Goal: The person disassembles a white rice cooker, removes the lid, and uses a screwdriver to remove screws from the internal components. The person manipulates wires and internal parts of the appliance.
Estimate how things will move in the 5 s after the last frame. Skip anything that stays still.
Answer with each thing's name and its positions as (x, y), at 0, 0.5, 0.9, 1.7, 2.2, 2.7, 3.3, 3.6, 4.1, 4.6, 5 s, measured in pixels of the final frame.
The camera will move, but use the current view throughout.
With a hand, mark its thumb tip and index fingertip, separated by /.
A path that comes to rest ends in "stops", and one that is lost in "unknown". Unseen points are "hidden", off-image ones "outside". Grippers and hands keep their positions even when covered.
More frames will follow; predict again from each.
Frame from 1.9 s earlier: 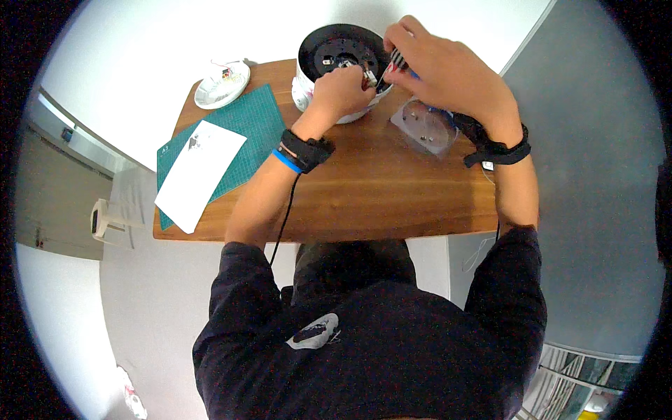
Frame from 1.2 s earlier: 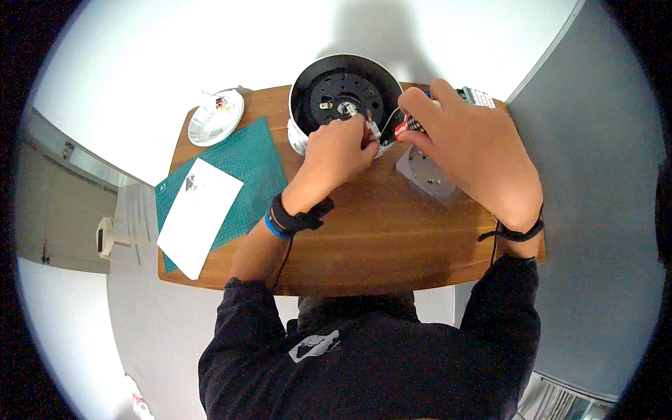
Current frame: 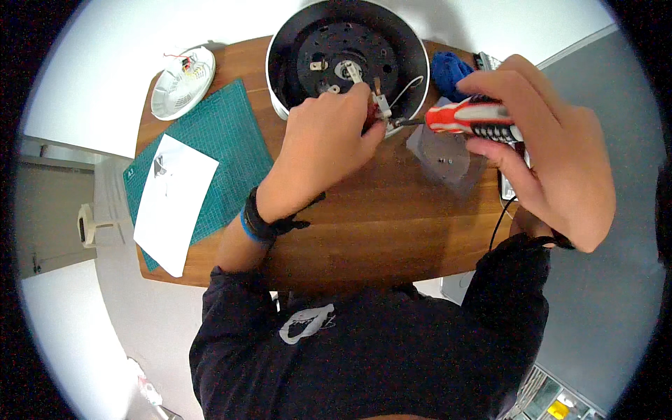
stars-and-stripes screwdriver: (460, 119) (465, 123) (462, 124) (458, 110) (454, 101) (453, 105) (442, 101) (450, 99) (449, 104) (447, 101) (457, 108)
right hand: (486, 140)/(478, 93) (478, 148)/(484, 104) (475, 151)/(482, 106) (473, 131)/(482, 80) (470, 121)/(480, 75) (459, 127)/(468, 74) (445, 122)/(460, 76) (453, 115)/(466, 67) (446, 112)/(461, 64) (450, 119)/(462, 62) (469, 134)/(477, 78)

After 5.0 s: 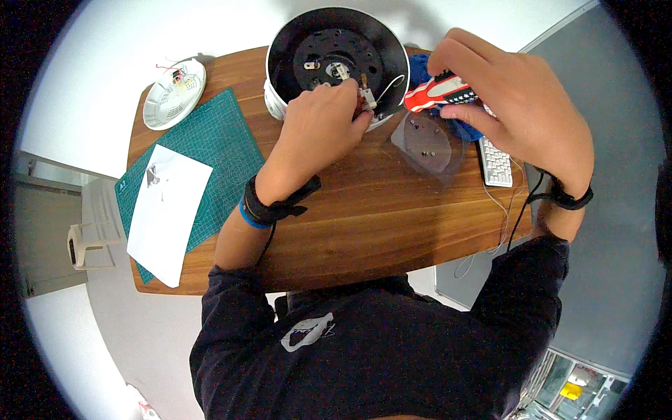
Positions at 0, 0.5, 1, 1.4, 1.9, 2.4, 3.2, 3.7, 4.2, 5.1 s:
stars-and-stripes screwdriver: (429, 93) (430, 86) (430, 90) (424, 92) (426, 92) (427, 81) (418, 73) (413, 79) (413, 69) (409, 68)
right hand: (442, 114)/(444, 67) (435, 101)/(439, 57) (434, 105)/(439, 62) (428, 111)/(434, 67) (439, 107)/(441, 64) (439, 92)/(449, 56) (435, 79)/(430, 43) (437, 86)/(427, 57) (419, 51)/(428, 11) (408, 62)/(424, 34)

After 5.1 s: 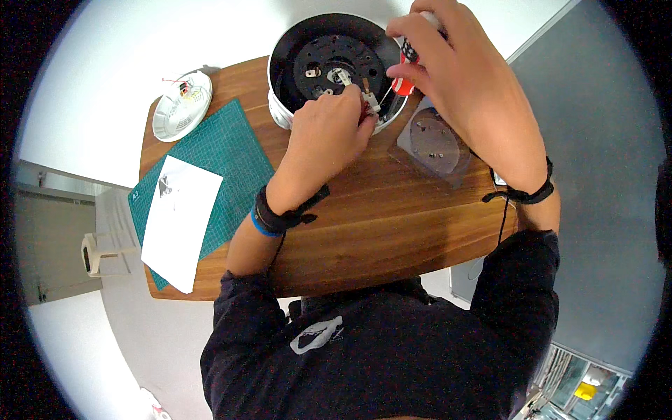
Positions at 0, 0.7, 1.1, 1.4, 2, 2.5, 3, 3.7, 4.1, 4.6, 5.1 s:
stars-and-stripes screwdriver: (405, 73) (420, 90) (443, 94) (494, 52) (474, 58) (424, 90) (411, 94) (399, 100) (405, 105) stops
left hand: (369, 115)/(352, 110) (369, 115)/(352, 110) (367, 116)/(351, 110) (364, 119)/(348, 114) (356, 125)/(340, 121) (346, 129)/(342, 108) (342, 127)/(333, 112) (343, 121)/(330, 115) (345, 136)/(339, 120) (309, 135)/(308, 123) (319, 134)/(319, 118)
right hand: (403, 67)/(417, 38) (432, 102)/(421, 70) (435, 101)/(426, 66) (481, 61)/(490, 41) (462, 61)/(480, 58) (416, 96)/(423, 82) (415, 95)/(405, 83) (410, 101)/(394, 93) (415, 104)/(406, 93) (435, 151)/(432, 138) (433, 151)/(429, 149)

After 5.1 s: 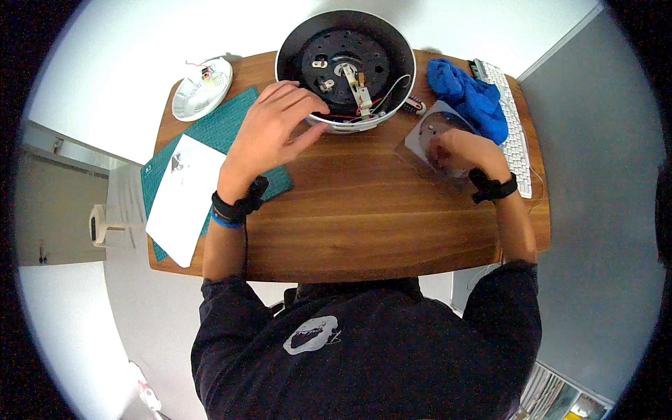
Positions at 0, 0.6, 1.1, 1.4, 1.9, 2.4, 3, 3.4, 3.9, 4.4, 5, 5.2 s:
white rice cooker body with black interior: (345, 69) (333, 73) (334, 81) (332, 87) (334, 86) (335, 98) (342, 100) (352, 113) (362, 104) (338, 116) (331, 110) (330, 110)
left hand: (321, 125)/(322, 109) (333, 140)/(331, 122) (336, 143)/(331, 133) (342, 152)/(331, 146) (344, 147)/(334, 140) (355, 174)/(353, 158) (371, 174)/(377, 149) (395, 193)/(396, 177) (360, 169)/(386, 140) (343, 182)/(378, 125) (332, 148)/(370, 98) (351, 149)/(373, 89)
right hand: (441, 156)/(437, 154) (439, 158)/(438, 151) (454, 154)/(447, 148) (458, 154)/(451, 147) (447, 147)/(442, 137) (419, 148)/(411, 136) (412, 151)/(406, 142) (427, 155)/(426, 148) (425, 149)/(424, 143) (412, 144)/(412, 139) (407, 127)/(402, 121) (409, 125)/(402, 117)

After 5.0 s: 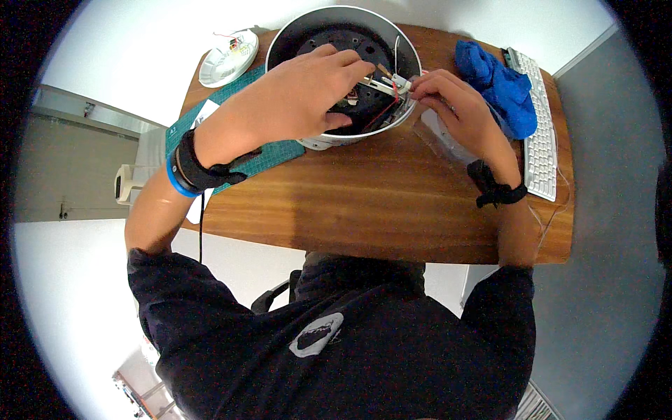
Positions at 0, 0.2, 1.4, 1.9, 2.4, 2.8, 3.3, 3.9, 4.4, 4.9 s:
white rice cooker body with black interior: (343, 76) (342, 76) (388, 85) (405, 81) (405, 81) (401, 87) (388, 86) (377, 66) (378, 65) (368, 66)
left hand: (341, 113)/(381, 65) (359, 115)/(386, 57) (396, 160)/(394, 148) (411, 155)/(410, 135) (407, 152)/(406, 131) (394, 153)/(389, 136) (381, 134)/(378, 122) (371, 115)/(380, 103) (382, 116)/(383, 103) (384, 118)/(383, 104)
right hand: (423, 100)/(418, 93) (426, 99)/(419, 90) (455, 159)/(448, 153) (453, 152)/(449, 145) (451, 152)/(447, 144) (457, 148)/(453, 141) (451, 139)/(449, 132) (439, 116)/(439, 107) (448, 124)/(446, 114) (451, 127)/(449, 118)

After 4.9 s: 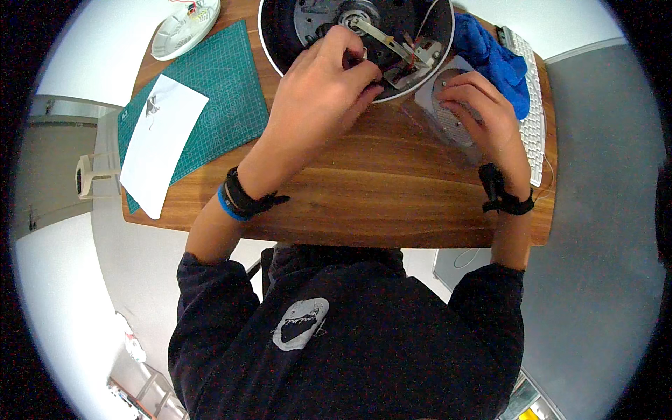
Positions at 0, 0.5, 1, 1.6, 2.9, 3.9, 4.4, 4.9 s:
white rice cooker body with black interior: (356, 28) (357, 28) (356, 7) (362, 10) (356, 11) (362, 13) stops
left hand: (371, 91)/(372, 75) (388, 103)/(386, 84) (341, 62)/(354, 53) (365, 74)/(354, 58) (353, 79)/(349, 64) (348, 74)/(360, 62) (349, 81)/(365, 64) (365, 80)/(371, 65)
right hand: (447, 106)/(446, 96) (434, 99)/(432, 88) (440, 63)/(436, 41) (395, 77)/(410, 55) (379, 83)/(398, 69) (384, 83)/(407, 73) (388, 89)/(412, 78) (452, 74)/(435, 69)

